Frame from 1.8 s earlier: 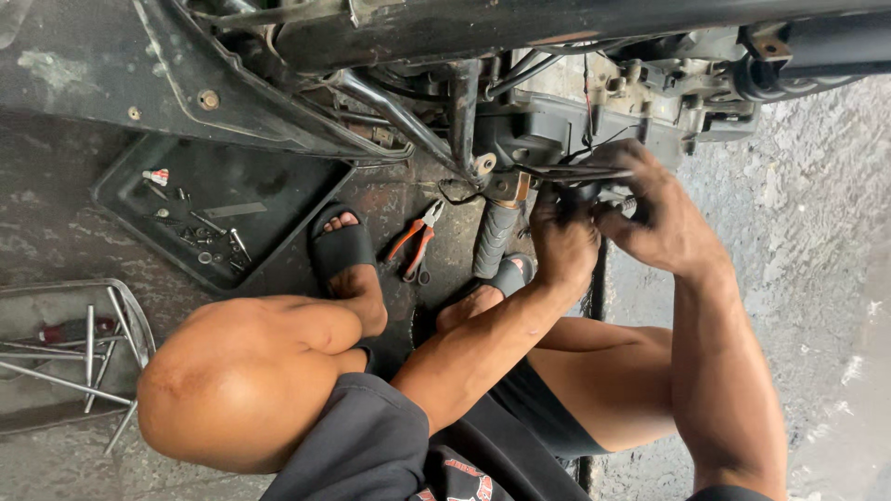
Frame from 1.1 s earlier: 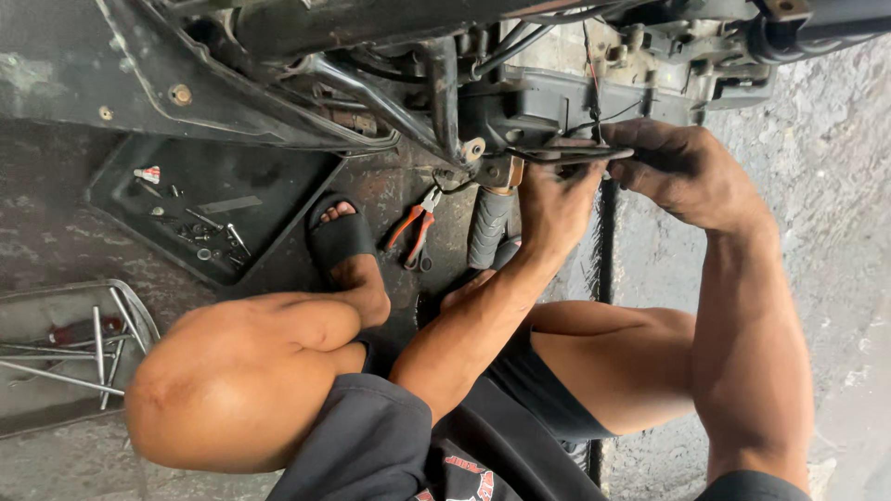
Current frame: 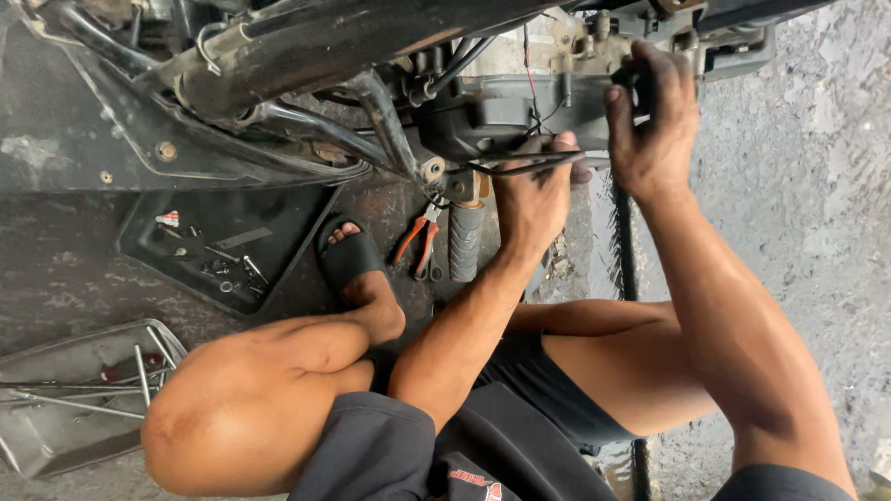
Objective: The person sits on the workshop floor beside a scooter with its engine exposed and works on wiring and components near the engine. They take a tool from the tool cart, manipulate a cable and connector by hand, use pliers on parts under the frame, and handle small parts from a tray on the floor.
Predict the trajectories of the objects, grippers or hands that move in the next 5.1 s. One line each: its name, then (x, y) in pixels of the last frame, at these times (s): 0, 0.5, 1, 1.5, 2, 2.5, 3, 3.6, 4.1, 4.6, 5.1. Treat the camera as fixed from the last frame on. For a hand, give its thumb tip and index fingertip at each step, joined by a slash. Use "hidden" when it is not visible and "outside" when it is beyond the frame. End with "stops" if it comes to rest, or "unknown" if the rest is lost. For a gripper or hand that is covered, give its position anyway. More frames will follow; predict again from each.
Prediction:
black electrical tape roll: (635, 84) (622, 92) hidden hidden hidden (608, 92) stops
thin red and black wire harness: (539, 125) (539, 115) (523, 114) (542, 92) (552, 73) hidden hidden hidden hidden hidden (565, 44)
left hand: (569, 140)/(577, 156) (566, 130)/(587, 133) (588, 162)/(552, 122) (597, 149)/(523, 97) (589, 78)/(512, 43) (540, 4)/(564, 3) (535, 11)/outside (537, 5)/(562, 23) outside (529, 4)/outside outside/(529, 0)
right hand: (622, 91)/(640, 56) (621, 136)/(625, 92) (598, 63)/(596, 58) (545, 15)/(544, 25) (543, 19)/(537, 20) (553, 6)/outside (565, 2)/outside outside outside (570, 1)/outside outside

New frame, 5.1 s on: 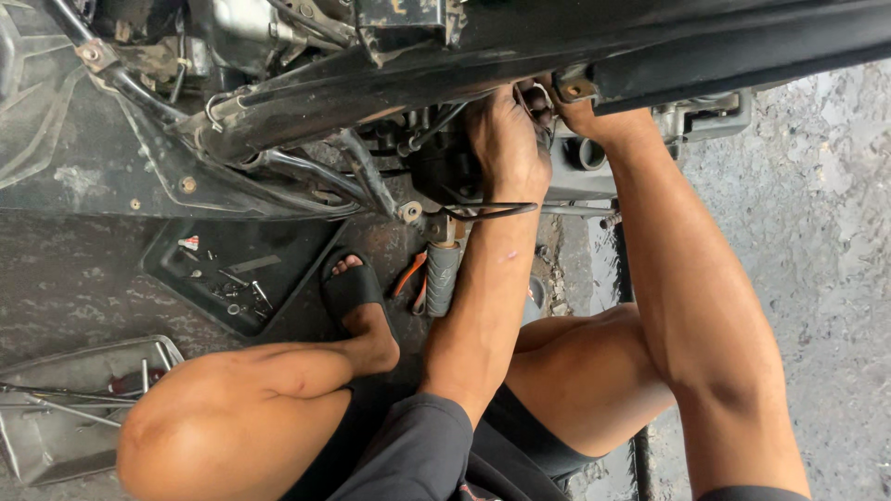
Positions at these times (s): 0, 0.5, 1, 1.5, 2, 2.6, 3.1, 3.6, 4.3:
thin red and black wire harness: (547, 109) (547, 107) hidden hidden hidden (550, 126) (551, 129) (551, 128) hidden
left hand: (511, 65)/(513, 72) (515, 67)/(514, 81) (512, 76)/(491, 68) (515, 80)/(489, 71) (514, 77)/(511, 79) (512, 78)/(515, 82) (517, 74)/(506, 61) (512, 79)/(491, 67) (514, 69)/(508, 75)
right hand: (544, 67)/(547, 70) (538, 69)/(543, 69) (542, 63)/(552, 50) (565, 73)/(566, 53) (562, 71)/(563, 51) (550, 78)/(557, 60) (545, 80)/(553, 52) (558, 59)/(563, 34) (556, 59)/(556, 35)

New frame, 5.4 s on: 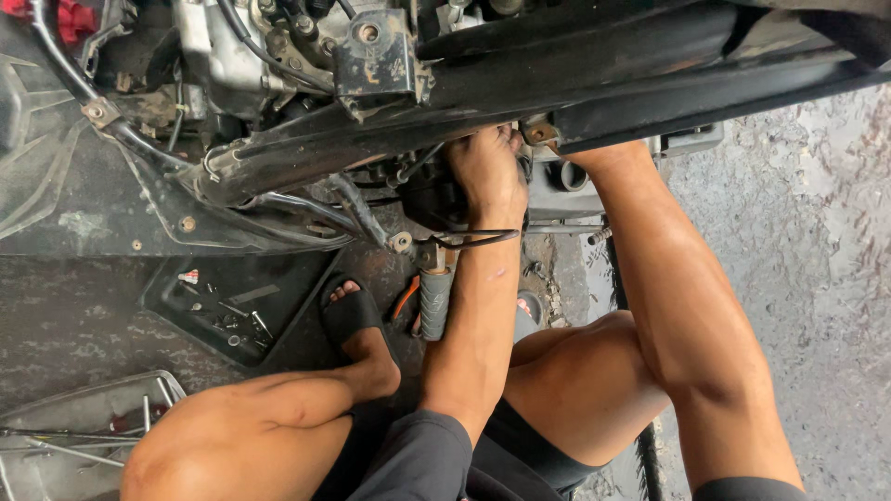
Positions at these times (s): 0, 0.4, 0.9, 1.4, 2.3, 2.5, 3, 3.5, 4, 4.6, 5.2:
left hand: (493, 108)/(491, 112) (494, 112)/(486, 102) (490, 118)/(487, 111) (494, 112)/(495, 114) (502, 111)/(506, 108) (502, 113)/(507, 108) (504, 114)/(510, 113) (508, 113)/(514, 112) (504, 115)/(513, 116) (505, 113)/(515, 114) (511, 110)/(519, 107)
right hand: (524, 111)/(531, 76) (538, 104)/(544, 69) (535, 68)/(541, 42) (527, 117)/(528, 90) (536, 125)/(542, 98) (541, 116)/(546, 91) (532, 100)/(530, 96) (538, 109)/(540, 91) (537, 120)/(539, 106) (540, 103)/(541, 97) (550, 108)/(553, 101)

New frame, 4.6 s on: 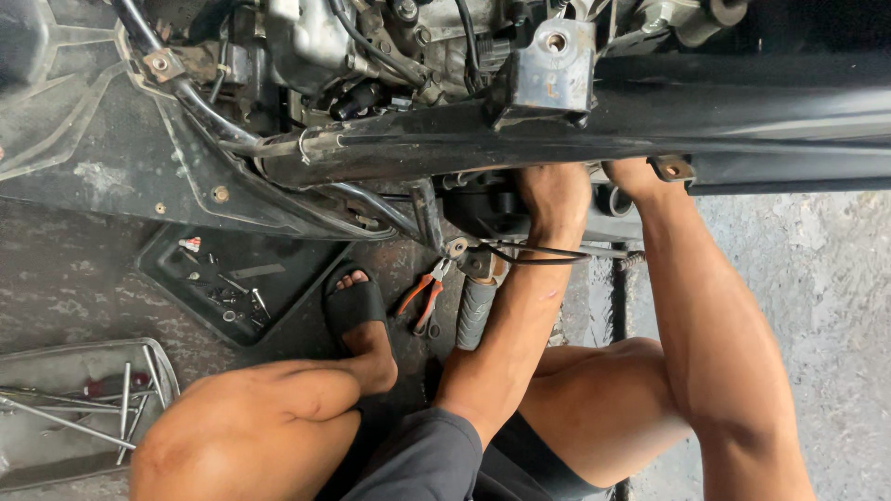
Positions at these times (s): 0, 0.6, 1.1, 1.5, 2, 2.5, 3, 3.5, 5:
black electrical tape roll: (615, 200) (615, 200) (615, 200) (615, 200) (615, 200) (625, 214) (619, 226) (629, 281) (583, 318)
left hand: (560, 129)/(568, 131) (567, 127)/(573, 125) (560, 127)/(570, 126) (569, 125)/(592, 141) (578, 134)/(582, 140) (579, 259)/(578, 233) (558, 256)/(557, 235) (603, 273)/(602, 254) (567, 304)/(558, 294)
right hand: (592, 124)/(593, 118) (603, 130)/(606, 124) (592, 116)/(592, 117) (614, 95)/(612, 98) (616, 110)/(619, 101) (592, 228)/(621, 201) (582, 233)/(610, 220) (620, 305)/(623, 276) (586, 269)/(607, 260)

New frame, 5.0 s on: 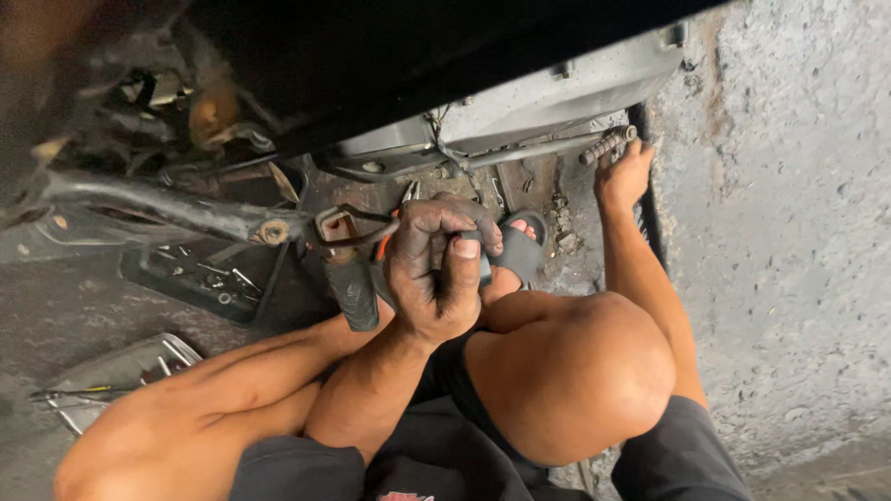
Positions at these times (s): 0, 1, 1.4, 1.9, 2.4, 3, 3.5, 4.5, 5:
black electrical tape roll: (473, 264) (479, 278) (498, 271) (501, 265) (509, 250) (507, 239) (521, 284) (543, 246) (593, 226)
left hand: (471, 240)/(464, 226) (468, 256)/(455, 242) (483, 241)/(467, 228) (486, 234)/(470, 221) (500, 220)/(487, 210) (498, 207)/(491, 199) (519, 250)/(517, 242) (542, 213)/(536, 206) (505, 185)/(502, 176)
right hand: (594, 144)/(620, 124) (534, 152)/(531, 144) (554, 138)/(558, 119) (520, 188)/(535, 182) (655, 104)/(683, 82) (589, 156)/(591, 149) (595, 154)/(629, 135) (557, 255)/(546, 235) (572, 247)/(600, 228)

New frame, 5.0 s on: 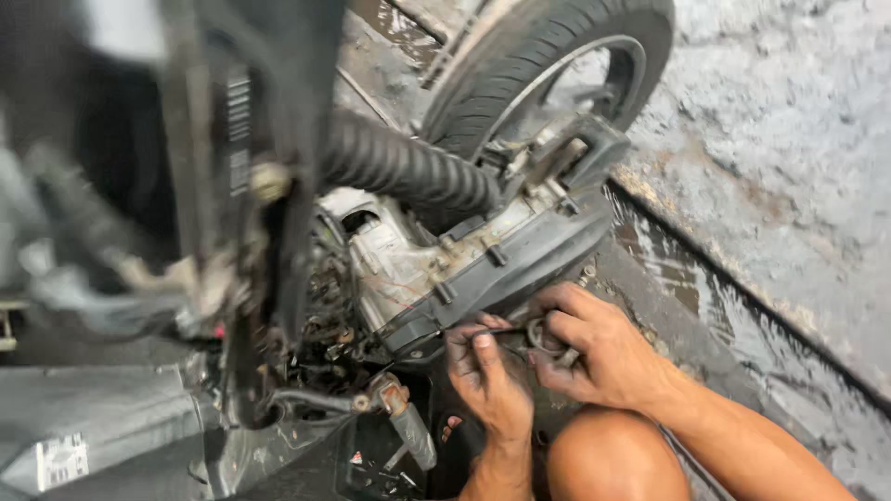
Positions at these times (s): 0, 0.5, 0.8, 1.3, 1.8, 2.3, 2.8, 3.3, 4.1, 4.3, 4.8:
black electrical tape roll: (551, 341) (524, 346) (451, 364) (356, 398) (302, 417) (269, 429) (275, 431) stops
thin red and black wire harness: (436, 317) (436, 317) (436, 317) (436, 317) (436, 317) (436, 317) (436, 317) (436, 317) (403, 297) (400, 262) (407, 263)
strip of black tape: (510, 331) (445, 387) (354, 423) (280, 500) outside outside (352, 460) (463, 277) hidden hidden hidden
left hand: (482, 336)/(485, 331) (402, 410)/(409, 404) (291, 487)/(323, 436) outside/(349, 454) outside outside outside/(310, 476) (439, 355)/(434, 295) (443, 253)/(389, 267) (425, 246)/(394, 252) (431, 252)/(396, 259)
right hand: (541, 361)/(552, 341) (491, 372)/(474, 352) (410, 374)/(384, 366) (422, 405)/(405, 385) unknown

